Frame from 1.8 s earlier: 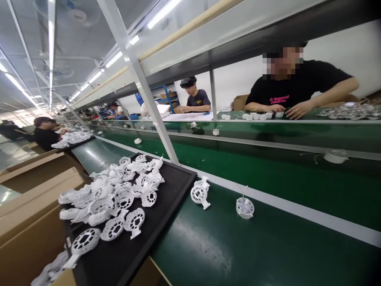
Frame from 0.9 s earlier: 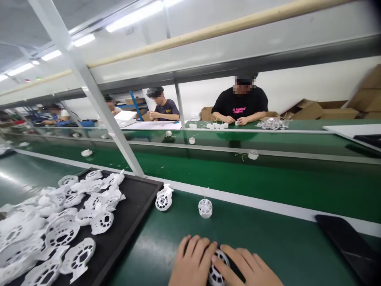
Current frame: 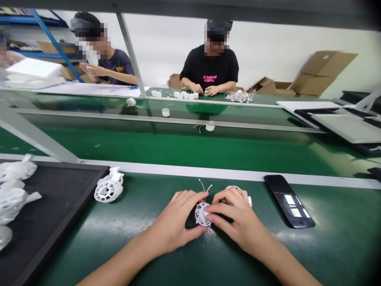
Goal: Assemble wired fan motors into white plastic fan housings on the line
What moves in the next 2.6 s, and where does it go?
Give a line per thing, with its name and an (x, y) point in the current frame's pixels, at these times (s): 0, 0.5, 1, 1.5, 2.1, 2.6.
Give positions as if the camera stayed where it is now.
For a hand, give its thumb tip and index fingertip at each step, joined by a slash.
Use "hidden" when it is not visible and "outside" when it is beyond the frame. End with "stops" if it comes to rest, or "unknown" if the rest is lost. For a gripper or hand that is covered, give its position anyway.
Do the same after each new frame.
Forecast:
white slotted fan housing: (237, 195) (237, 195) (235, 200) (209, 214) stops
left hand: (204, 228)/(210, 198) (209, 230)/(209, 207) (206, 231)/(209, 206) (200, 231)/(201, 185) (204, 233)/(204, 192) (206, 209)/(208, 203)
right hand: (210, 216)/(206, 211) (208, 212)/(203, 214) (232, 201)/(231, 185) (206, 229)/(206, 202) (200, 230)/(202, 209) (210, 216)/(203, 203)

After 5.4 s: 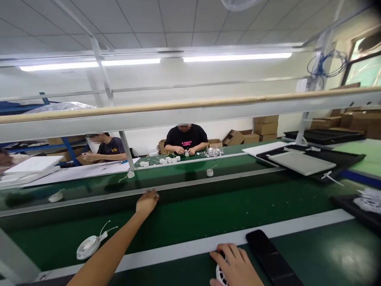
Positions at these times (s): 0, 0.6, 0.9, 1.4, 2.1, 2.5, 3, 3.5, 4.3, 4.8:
white slotted fan housing: hidden (220, 272) (220, 272) (220, 272) (220, 272) (212, 282) outside outside (142, 226) (122, 235)
round wired fan motor: (154, 195) outside outside outside outside outside outside outside (141, 226) (122, 233)
left hand: (162, 199)/(159, 195) outside outside outside outside outside/(186, 280) outside/(184, 278) outside (150, 227)/(151, 216) outside

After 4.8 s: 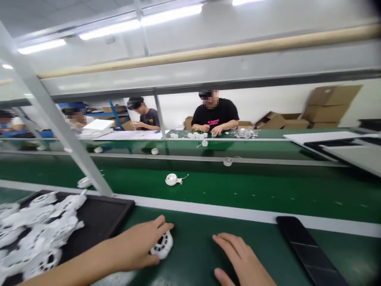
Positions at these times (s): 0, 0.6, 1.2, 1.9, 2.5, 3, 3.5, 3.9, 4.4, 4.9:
white slotted fan housing: (162, 244) (248, 229) (254, 230) (259, 227) (259, 227) (257, 230) (233, 242) (233, 241) (232, 238) (228, 228)
round wired fan motor: (227, 161) (230, 163) (227, 198) (232, 242) (231, 236) (233, 241) (231, 237) (232, 237) (231, 234) (227, 225)
left hand: (152, 265)/(174, 229) (237, 165)/(235, 160) (230, 208)/(231, 196) (237, 266)/(235, 242) (240, 264)/(240, 239) (235, 266)/(238, 238) (227, 264)/(231, 211) (225, 268)/(232, 216) (236, 236)/(234, 233) (232, 234)/(237, 229)
right hand: (217, 267)/(212, 238) (249, 239)/(240, 217) (252, 231)/(246, 221) (238, 251)/(235, 247) (237, 248)/(233, 253) (254, 233)/(250, 217) (233, 257)/(226, 233) (232, 259)/(230, 238) unknown

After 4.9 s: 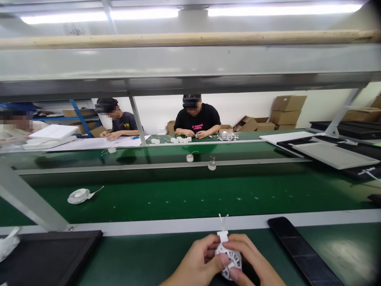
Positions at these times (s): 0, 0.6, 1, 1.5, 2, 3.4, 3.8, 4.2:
white slotted fan housing: (228, 260) (232, 261) (220, 239) (140, 205) stops
white slotted fan housing: hidden hidden hidden hidden (108, 227) (251, 236) stops
round wired fan motor: (229, 261) (234, 263) (222, 243) (140, 204) stops
round wired fan motor: (190, 158) (190, 158) (190, 158) (190, 158) (190, 158) (230, 270) (229, 269) (231, 272)
left hand: (231, 261)/(235, 248) (232, 258)/(234, 249) (212, 231)/(210, 218) (110, 224)/(107, 213) (100, 239)/(115, 215) outside/(230, 255) outside/(231, 262) outside/(232, 260)
right hand: (229, 266)/(221, 249) (232, 256)/(222, 236) (241, 248)/(227, 221) unknown

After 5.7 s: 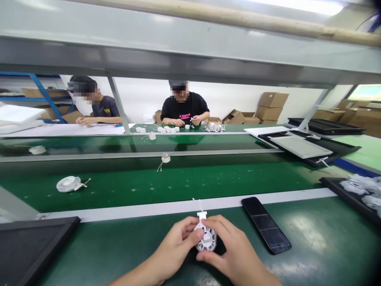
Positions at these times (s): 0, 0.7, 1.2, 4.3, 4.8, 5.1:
white slotted fan housing: (205, 238) (194, 163) (135, 174) stops
white slotted fan housing: hidden hidden hidden hidden (230, 205) (224, 211)
round wired fan motor: (206, 238) (194, 162) (134, 172) stops
round wired fan motor: (166, 158) (166, 158) (155, 158) (206, 236) (205, 232) (205, 232)
left hand: (205, 231)/(206, 227) (186, 175)/(187, 169) (160, 158)/(156, 155) unknown
right hand: (196, 259)/(198, 226) (214, 221)/(209, 203) (214, 233)/(203, 215) (211, 238)/(206, 213) (224, 216)/(225, 194) (219, 219)/(221, 201)

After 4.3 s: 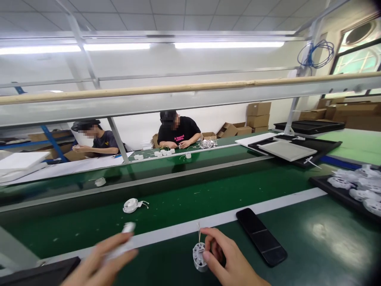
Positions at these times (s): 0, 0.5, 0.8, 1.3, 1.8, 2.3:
white slotted fan housing: hidden (217, 220) (219, 228) (204, 247) (204, 256) (204, 257)
right hand: (205, 257)/(199, 233) (213, 233)/(214, 210) (215, 238)/(216, 218) (204, 260)/(203, 233) (202, 274)/(197, 247) (204, 271)/(200, 248)

